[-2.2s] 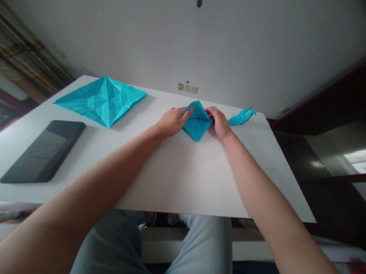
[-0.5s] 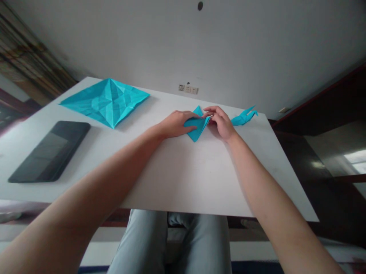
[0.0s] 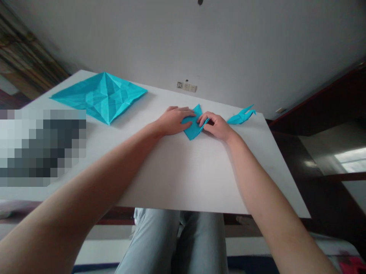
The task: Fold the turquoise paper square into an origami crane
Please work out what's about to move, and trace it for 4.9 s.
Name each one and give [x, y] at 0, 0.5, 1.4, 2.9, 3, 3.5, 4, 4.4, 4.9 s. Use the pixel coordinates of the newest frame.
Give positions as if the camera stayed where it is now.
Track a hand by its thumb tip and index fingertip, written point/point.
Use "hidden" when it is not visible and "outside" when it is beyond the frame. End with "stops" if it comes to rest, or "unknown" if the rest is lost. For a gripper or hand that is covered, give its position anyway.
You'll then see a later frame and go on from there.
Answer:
partly folded turquoise origami paper: [194, 124] [194, 124] [193, 128] [186, 147] [186, 150] [184, 157] [182, 160] stops
left hand: [191, 123]/[196, 118] [197, 121]/[195, 119] [196, 145]/[196, 125] [185, 164]/[184, 142] [185, 165]/[182, 139] [178, 168]/[177, 152] [169, 172]/[176, 155] [165, 169]/[176, 152] [165, 165]/[175, 153]
right hand: [201, 127]/[200, 128] [195, 123]/[198, 116] [202, 129]/[198, 128] [187, 159]/[192, 137] [187, 160]/[194, 136] [188, 165]/[194, 159] [185, 175]/[187, 153] [189, 172]/[187, 157] [189, 172]/[186, 158]

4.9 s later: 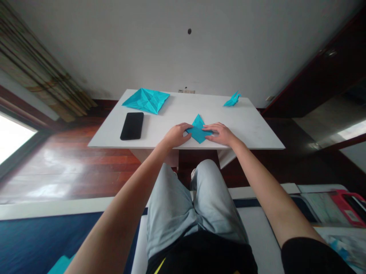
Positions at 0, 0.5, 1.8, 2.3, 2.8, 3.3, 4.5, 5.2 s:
left hand: [190, 134]/[194, 128] [190, 134]/[194, 127] [187, 134]/[191, 127] [186, 133]/[190, 127] [190, 131]/[194, 126] [188, 127]/[190, 126] [185, 127]/[189, 122] [189, 125]/[185, 128]

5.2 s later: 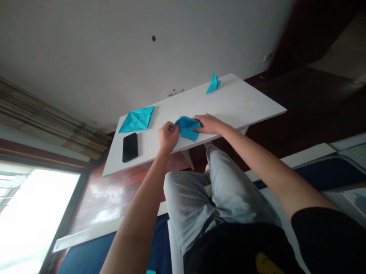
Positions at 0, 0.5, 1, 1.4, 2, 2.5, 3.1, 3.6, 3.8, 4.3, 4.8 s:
partly folded turquoise origami paper: [188, 127] [190, 125] [188, 127] [190, 126] [188, 129] [188, 129] [188, 129] [190, 128] [191, 125] [194, 126] [195, 124]
left hand: [178, 126]/[175, 130] [187, 132]/[187, 126] [179, 130]/[180, 128] [186, 132]/[185, 121] [178, 132]/[184, 125] [179, 131]/[181, 124] [179, 132]/[180, 125] [188, 136]/[185, 129] [189, 139]/[186, 130] [185, 136]/[188, 124] [181, 131]/[186, 125]
right hand: [194, 130]/[190, 123] [195, 127]/[190, 119] [191, 132]/[189, 122] [190, 133]/[190, 123] [190, 137]/[186, 121] [190, 136]/[186, 123] [190, 134]/[186, 123] [190, 122]/[190, 124] [191, 120]/[193, 126] [192, 120]/[190, 123] [194, 124]/[192, 122]

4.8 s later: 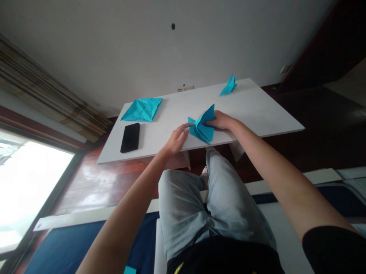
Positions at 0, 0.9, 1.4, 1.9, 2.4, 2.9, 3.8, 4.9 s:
partly folded turquoise origami paper: [203, 125] [199, 108] [200, 108] [194, 106] [193, 107] [192, 107] [194, 106] [201, 111]
left hand: [187, 131]/[193, 125] [191, 116]/[192, 110] [194, 118]/[194, 110] [192, 112]/[188, 112] [192, 108]/[186, 109] [189, 107]/[185, 105] [185, 103]/[189, 104] [194, 112]/[195, 110]
right hand: [202, 125]/[200, 122] [196, 106]/[198, 102] [204, 119]/[197, 110] [192, 108]/[198, 111] [191, 107]/[200, 108] [192, 106]/[200, 107] [194, 117]/[195, 115] [204, 108]/[210, 114]

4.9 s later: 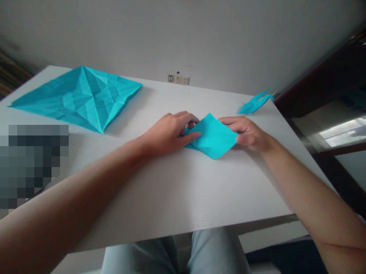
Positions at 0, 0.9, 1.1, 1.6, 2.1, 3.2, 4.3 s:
partly folded turquoise origami paper: [212, 137] [209, 146] [208, 142] [197, 147] [202, 149] [203, 138] [207, 136]
left hand: [198, 133]/[198, 127] [198, 148]/[196, 125] [194, 139]/[188, 125] [193, 127]/[196, 125] [197, 160]/[199, 151] [195, 148]/[194, 134] [191, 132]/[202, 121]
right hand: [231, 145]/[227, 146] [207, 140]/[221, 132] [208, 135]/[224, 128] [203, 144]/[207, 135] [210, 145]/[203, 142] [223, 127]/[218, 125] [220, 135]/[218, 104]

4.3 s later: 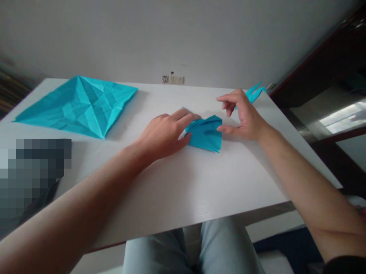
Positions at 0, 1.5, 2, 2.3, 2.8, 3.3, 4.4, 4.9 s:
partly folded turquoise origami paper: [205, 133] [200, 123] [199, 119] [200, 119] [201, 120] [200, 124] [198, 129] [194, 130]
left hand: [188, 131]/[199, 120] [181, 122]/[191, 120] [183, 122]/[188, 113] [190, 124]/[189, 111] [191, 126]/[188, 113] [188, 124]/[185, 118] [186, 125]/[191, 116] [184, 126]/[181, 117]
right hand: [216, 132]/[212, 102] [203, 135]/[194, 116] [200, 135]/[191, 121] [198, 138]/[191, 119] [198, 144]/[201, 110] [198, 148]/[191, 128] [198, 136]/[189, 122] [198, 141]/[187, 117]

